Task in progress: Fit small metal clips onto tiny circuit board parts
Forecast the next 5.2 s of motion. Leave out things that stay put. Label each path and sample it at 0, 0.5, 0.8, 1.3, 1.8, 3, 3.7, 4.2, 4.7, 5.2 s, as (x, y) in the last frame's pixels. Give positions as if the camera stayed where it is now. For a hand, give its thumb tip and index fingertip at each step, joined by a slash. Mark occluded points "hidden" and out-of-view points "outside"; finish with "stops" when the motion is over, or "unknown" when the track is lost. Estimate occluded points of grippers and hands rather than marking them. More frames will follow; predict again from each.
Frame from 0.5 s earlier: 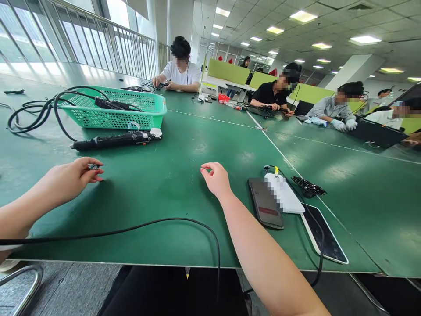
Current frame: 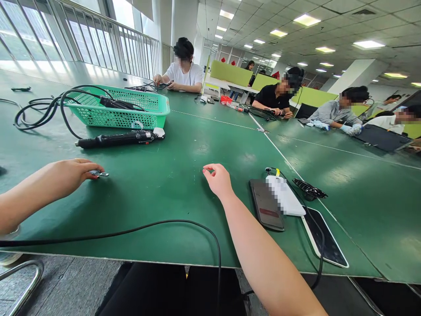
tiny circuit board part: (95, 173) (100, 164) (170, 168) (186, 161) (190, 169) stops
bunch of small metal clips: (104, 175) (101, 175) (134, 179) (196, 185) stops
left hand: (95, 173)/(103, 171) (103, 165)/(103, 164) (170, 169)/(172, 171) (188, 158)/(191, 161) (191, 167)/(196, 164) (197, 173)/(201, 167) (198, 179)/(202, 165) (200, 178)/(201, 167) (199, 179)/(201, 167) (200, 174)/(203, 170)
right hand: (205, 170)/(203, 170) (204, 170)/(203, 170) (203, 172)/(201, 172) (199, 179)/(196, 175) (196, 172)/(196, 175) (197, 168)/(199, 174) stops

